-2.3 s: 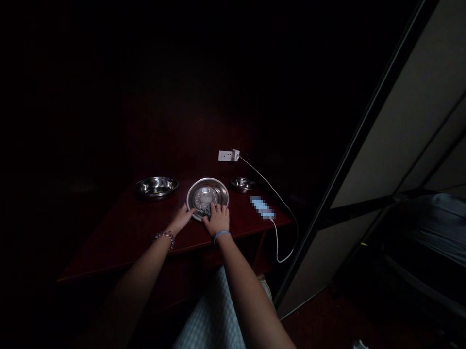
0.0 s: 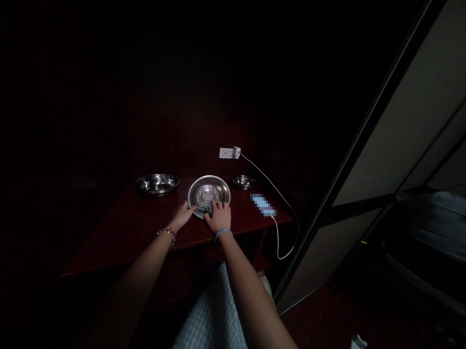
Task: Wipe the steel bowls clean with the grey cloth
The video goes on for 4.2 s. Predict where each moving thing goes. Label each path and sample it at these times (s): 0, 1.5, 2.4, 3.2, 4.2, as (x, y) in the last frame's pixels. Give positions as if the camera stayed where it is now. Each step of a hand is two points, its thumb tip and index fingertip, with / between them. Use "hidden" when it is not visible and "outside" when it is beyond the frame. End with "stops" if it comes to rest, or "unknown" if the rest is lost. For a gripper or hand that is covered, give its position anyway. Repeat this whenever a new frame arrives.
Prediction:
right hand: (206, 212)/(213, 201) (206, 212)/(213, 200) (202, 215)/(200, 206) (200, 216)/(200, 207) (204, 214)/(207, 205)

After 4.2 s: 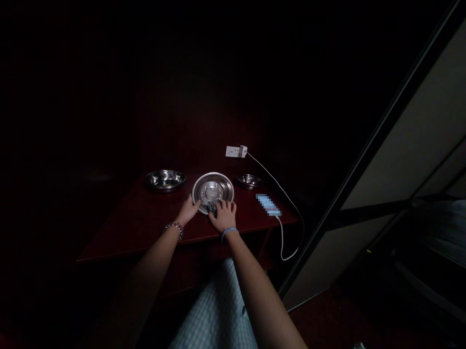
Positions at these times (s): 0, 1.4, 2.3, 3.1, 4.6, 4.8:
right hand: (210, 211)/(213, 203) (207, 215)/(209, 204) (208, 215)/(210, 204) (209, 214)/(210, 205) (218, 205)/(226, 191) (214, 206)/(226, 191)

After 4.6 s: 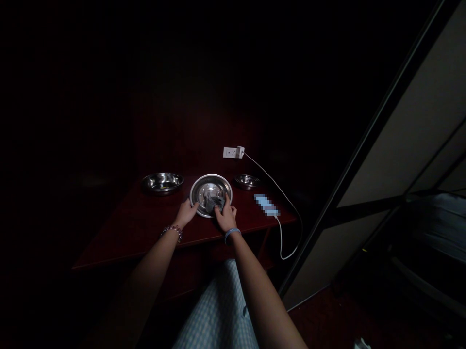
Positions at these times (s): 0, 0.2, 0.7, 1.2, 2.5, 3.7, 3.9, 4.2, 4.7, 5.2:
grey cloth: (214, 204) (215, 203) (213, 205) (214, 204) (215, 207) (210, 209) (209, 209) (209, 208) (208, 209) (205, 208)
right hand: (216, 206)/(225, 192) (213, 207)/(225, 192) (215, 206)/(217, 198) (218, 207)/(220, 198) (213, 210)/(216, 204) (216, 208)/(215, 207) (215, 207)/(214, 206) (217, 210)/(213, 205) (216, 210)/(209, 205) (205, 216)/(206, 203)

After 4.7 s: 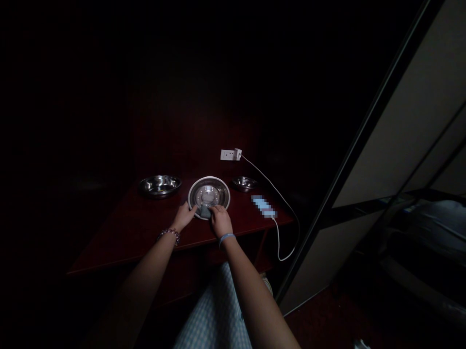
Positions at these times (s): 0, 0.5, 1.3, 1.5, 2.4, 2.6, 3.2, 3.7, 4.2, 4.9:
grey cloth: (205, 211) (202, 211) (203, 213) (202, 213) (213, 206) (214, 206) (203, 212) stops
right hand: (213, 212)/(206, 208) (202, 218)/(203, 206) (203, 218)/(203, 209) (201, 218)/(200, 206) (210, 210)/(211, 207) (211, 210)/(212, 207) (205, 213)/(205, 209) stops

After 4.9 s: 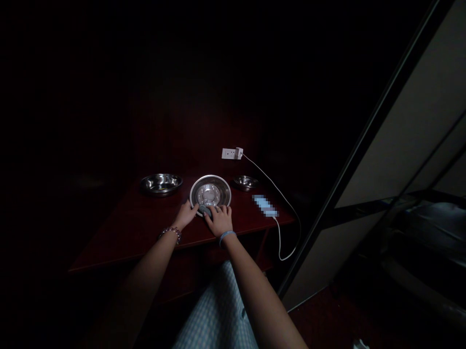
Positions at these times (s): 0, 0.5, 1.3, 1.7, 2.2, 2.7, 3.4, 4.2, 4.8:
grey cloth: (205, 210) (205, 210) (216, 203) (215, 205) (208, 210) (204, 212) (213, 206) (205, 210) (203, 211)

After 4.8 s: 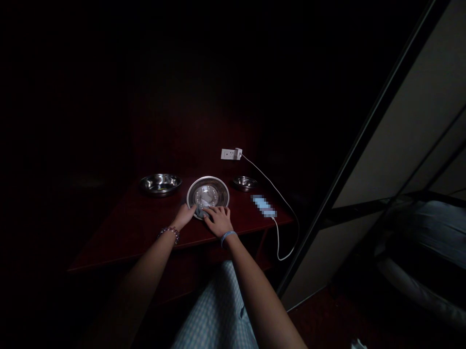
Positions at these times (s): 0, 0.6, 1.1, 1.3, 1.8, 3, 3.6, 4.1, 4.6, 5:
grey cloth: (202, 211) (213, 206) (215, 205) (213, 207) (203, 212) (213, 208) (207, 212) (214, 211) (217, 207) (206, 212)
right hand: (204, 215)/(202, 209) (211, 213)/(211, 208) (213, 213)/(211, 207) (212, 211)/(210, 208) (202, 216)/(203, 209) (211, 214)/(211, 207) (205, 213)/(206, 207) (210, 213)/(212, 207) (212, 213)/(215, 204) (206, 215)/(207, 209)

